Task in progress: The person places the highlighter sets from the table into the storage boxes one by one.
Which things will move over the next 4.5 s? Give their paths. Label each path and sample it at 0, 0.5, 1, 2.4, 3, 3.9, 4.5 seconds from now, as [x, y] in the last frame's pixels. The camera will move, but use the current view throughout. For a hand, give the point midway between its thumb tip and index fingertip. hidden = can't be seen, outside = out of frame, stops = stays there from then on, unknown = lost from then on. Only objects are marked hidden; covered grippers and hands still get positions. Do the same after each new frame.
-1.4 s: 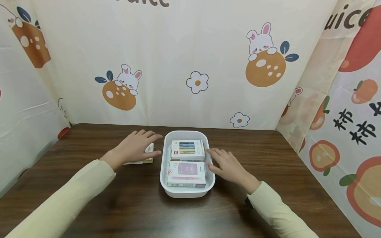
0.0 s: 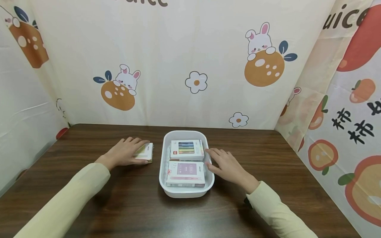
white and yellow highlighter box: [138, 153] [138, 153] [137, 153] [138, 150] [143, 147] [156, 151] [173, 157]
left hand: [147, 152] [147, 153] [146, 153] [147, 151] [153, 149] [167, 154] [183, 161]

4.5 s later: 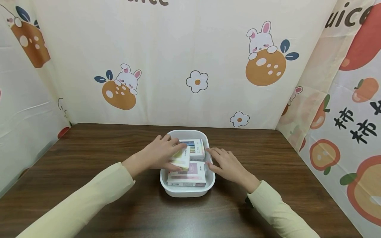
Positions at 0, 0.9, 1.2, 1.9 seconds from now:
white and yellow highlighter box: [174, 157] [189, 161] [190, 163] [190, 168]
left hand: [184, 160] [199, 163] [200, 166] [200, 171]

